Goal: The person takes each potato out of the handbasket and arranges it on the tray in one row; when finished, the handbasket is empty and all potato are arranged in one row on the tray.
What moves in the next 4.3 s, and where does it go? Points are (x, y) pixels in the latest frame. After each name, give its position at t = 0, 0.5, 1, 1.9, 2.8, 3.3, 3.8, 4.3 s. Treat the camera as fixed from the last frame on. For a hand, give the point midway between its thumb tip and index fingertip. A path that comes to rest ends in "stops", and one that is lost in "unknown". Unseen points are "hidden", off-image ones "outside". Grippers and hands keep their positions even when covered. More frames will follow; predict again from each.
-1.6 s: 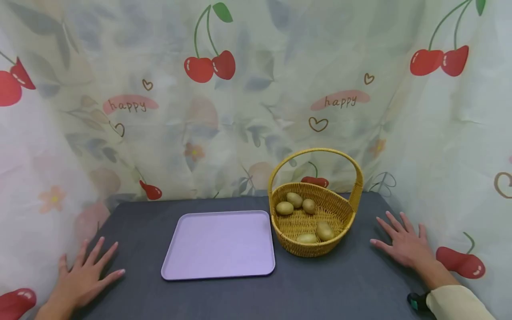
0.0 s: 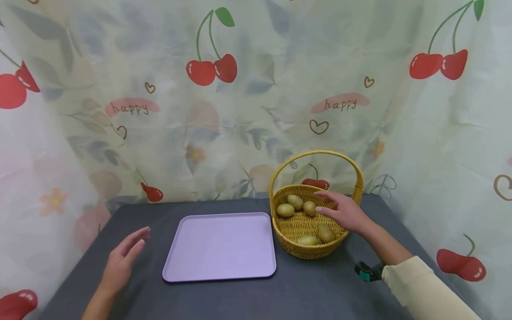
small brown potato: (310, 208) (310, 208) (308, 208) (312, 204) (256, 244) (214, 262) (191, 257) (178, 252)
left hand: (150, 232) (164, 240) (171, 254) (175, 257) stops
right hand: (314, 200) (306, 196) (303, 205) (306, 204) (253, 244) (213, 260) (191, 254) (180, 249)

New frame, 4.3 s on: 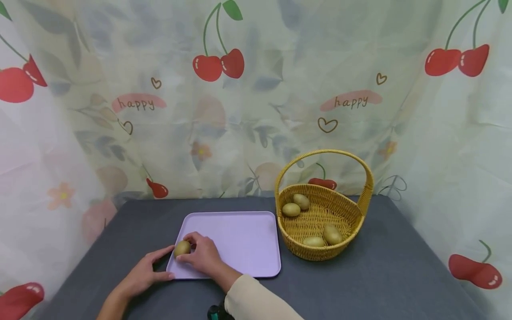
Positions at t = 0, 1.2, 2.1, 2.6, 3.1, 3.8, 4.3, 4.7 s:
right hand: (184, 247) (185, 246) (237, 234) (290, 191) (301, 183) (297, 200) (297, 204) (297, 208)

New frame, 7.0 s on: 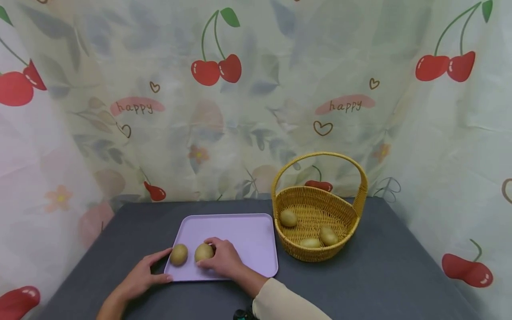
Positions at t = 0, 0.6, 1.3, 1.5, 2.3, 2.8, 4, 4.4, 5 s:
oval yellow potato: (288, 218) (288, 218) (288, 218) (288, 218) (288, 218) hidden (288, 219) (291, 217) (278, 222)
right hand: (203, 250) (198, 247) (199, 248) (198, 248) (219, 238) (260, 221) (284, 218) (287, 216) (273, 220)

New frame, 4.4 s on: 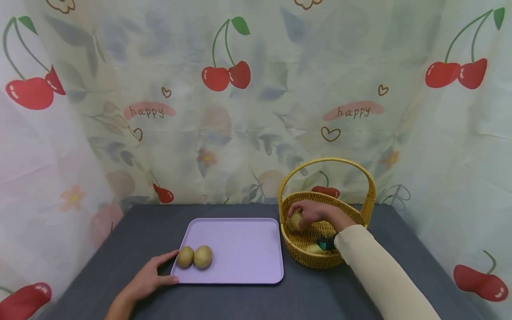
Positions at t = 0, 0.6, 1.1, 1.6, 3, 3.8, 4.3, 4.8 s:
oval yellow potato: (298, 221) (285, 227) (255, 249) (231, 254) (224, 257) stops
right hand: (293, 220) (280, 224) (251, 246) (229, 249) (238, 244) (288, 216) (302, 231) (306, 245)

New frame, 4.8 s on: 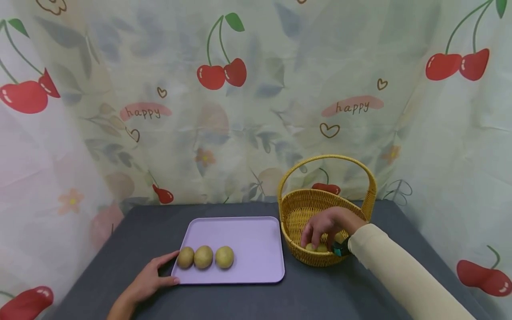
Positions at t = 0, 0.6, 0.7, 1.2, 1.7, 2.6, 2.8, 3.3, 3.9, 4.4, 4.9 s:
pale yellow potato: (316, 248) (312, 233) (310, 228) (292, 223) (263, 238) (241, 257) stops
right hand: (306, 244) (305, 232) (304, 227) (285, 220) (257, 235) (239, 250) (238, 250) (239, 250) (256, 235) (290, 225) (307, 219)

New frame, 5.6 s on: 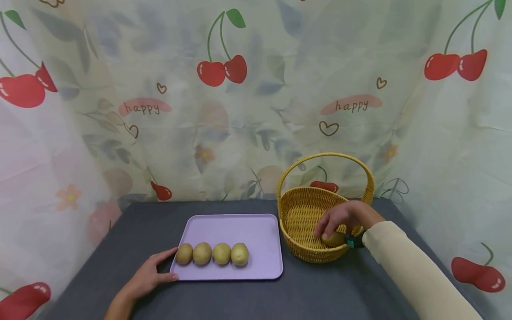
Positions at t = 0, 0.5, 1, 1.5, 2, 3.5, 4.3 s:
oblong yellow-brown potato: (333, 238) (332, 239) (328, 237) (323, 230) (300, 225) (258, 252) (257, 253)
right hand: (317, 233) (322, 238) (323, 239) (316, 229) (294, 223) (252, 248) (254, 248)

